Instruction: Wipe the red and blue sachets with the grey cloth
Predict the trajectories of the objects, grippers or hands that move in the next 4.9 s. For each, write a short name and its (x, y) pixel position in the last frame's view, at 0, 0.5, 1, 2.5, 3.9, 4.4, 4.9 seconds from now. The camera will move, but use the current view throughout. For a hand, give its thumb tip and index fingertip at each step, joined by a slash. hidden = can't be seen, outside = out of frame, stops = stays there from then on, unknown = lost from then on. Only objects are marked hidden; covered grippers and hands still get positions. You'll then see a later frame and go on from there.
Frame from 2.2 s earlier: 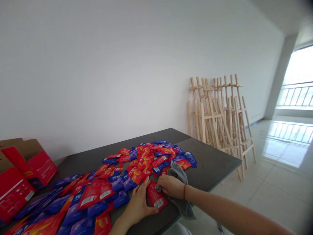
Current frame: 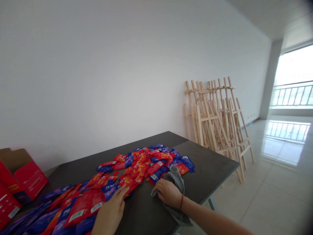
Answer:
grey cloth: (176, 188) (176, 187) (175, 186) (171, 188) (181, 193) (171, 188) (171, 186)
red sachet: (128, 183) (128, 183) (128, 183) (149, 201) (152, 204) stops
right hand: (159, 194)/(154, 193) (159, 194)/(154, 193) (159, 194)/(154, 194) (150, 192)/(147, 192) (160, 203)/(156, 204) (148, 185)/(149, 187) (149, 190)/(150, 190)

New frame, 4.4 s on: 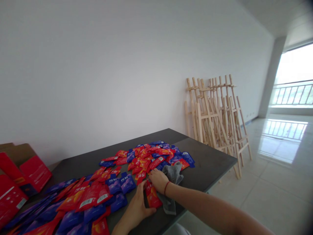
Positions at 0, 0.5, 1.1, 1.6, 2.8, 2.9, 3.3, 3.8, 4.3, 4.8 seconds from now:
grey cloth: (171, 181) (172, 180) (171, 179) (178, 181) (179, 187) (178, 188) (182, 187) stops
left hand: (152, 210)/(147, 181) (153, 210)/(152, 190) (152, 208)/(155, 196) (156, 208)/(156, 193) (156, 208)/(155, 198) stops
right hand: (149, 179)/(150, 181) (150, 184)/(151, 184) (152, 186)/(150, 187) (160, 185)/(156, 186) (159, 200)/(157, 200) (159, 202)/(156, 203) (161, 198)/(159, 199) (164, 199)/(161, 199) (165, 205)/(160, 205) (164, 206)/(159, 205)

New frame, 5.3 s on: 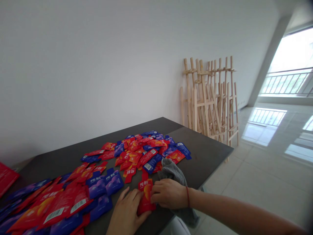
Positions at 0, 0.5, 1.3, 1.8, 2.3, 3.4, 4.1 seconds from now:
grey cloth: (176, 181) (169, 186) (174, 185) (172, 185) (169, 186) (181, 180) (167, 182)
red sachet: (146, 195) (144, 197) (145, 195) (144, 195) (143, 194) (147, 191) (135, 186)
left hand: (147, 211)/(147, 197) (147, 211)/(146, 200) (147, 210)/(147, 198) (147, 210)/(147, 199) (147, 209)/(146, 200) (146, 204)/(145, 195) (144, 199)/(147, 203)
right hand: (156, 204)/(151, 203) (144, 204)/(145, 203) (151, 204)/(149, 205) (147, 206)/(147, 205) (144, 209)/(144, 209) (158, 178)/(157, 180) (140, 196)/(134, 191)

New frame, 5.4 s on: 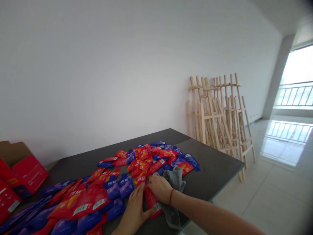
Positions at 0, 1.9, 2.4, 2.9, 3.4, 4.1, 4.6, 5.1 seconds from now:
grey cloth: (174, 188) (177, 191) (173, 189) (184, 190) (182, 191) (184, 190) (183, 190) (182, 194)
red sachet: (153, 202) (153, 200) (151, 203) (155, 201) (147, 214) (120, 207) stops
red sachet: (140, 180) (140, 180) (140, 180) (140, 180) (140, 180) (140, 180) (141, 178) (145, 185)
left hand: (150, 209)/(146, 185) (152, 216)/(147, 183) (151, 216)/(147, 183) (152, 215)/(153, 186) (145, 225)/(149, 200) (135, 194)/(133, 187) (138, 185)/(141, 186) unknown
right hand: (149, 189)/(150, 190) (152, 200)/(151, 200) (148, 203)/(148, 203) (164, 193)/(159, 197) (164, 191)/(157, 193) (164, 191)/(158, 192) (164, 191)/(158, 192) (166, 182)/(159, 181)

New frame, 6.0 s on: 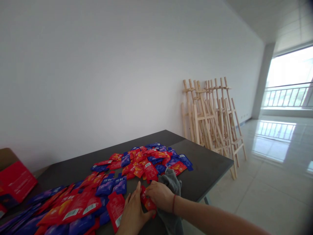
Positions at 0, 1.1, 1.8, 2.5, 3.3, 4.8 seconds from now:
grey cloth: (172, 192) (176, 193) (173, 192) (176, 192) (180, 192) (178, 190)
left hand: (149, 211)/(139, 183) (149, 220)/(143, 186) (151, 218)/(143, 185) (152, 220)/(145, 186) (151, 217)/(145, 183) (151, 218)/(145, 183)
right hand: (149, 196)/(148, 198) (152, 206)/(151, 204) (148, 210)/(146, 211) (154, 217)/(150, 220) (159, 214)/(153, 213) (156, 210)/(151, 214)

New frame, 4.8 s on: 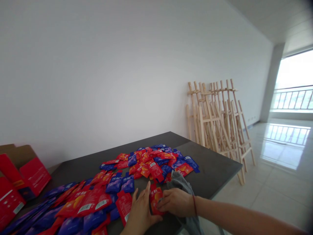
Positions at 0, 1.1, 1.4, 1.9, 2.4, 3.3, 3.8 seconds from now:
left hand: (158, 218)/(151, 183) (158, 219)/(155, 184) (158, 218)/(155, 186) (156, 219)/(156, 186) (155, 221)/(155, 191) (162, 216)/(165, 192) (132, 203)/(140, 193)
right hand: (163, 210)/(158, 214) (160, 214)/(156, 215) (166, 208)/(160, 207) (160, 209)/(156, 209) (163, 196)/(160, 196) (162, 190)/(159, 189) (163, 189)/(159, 189)

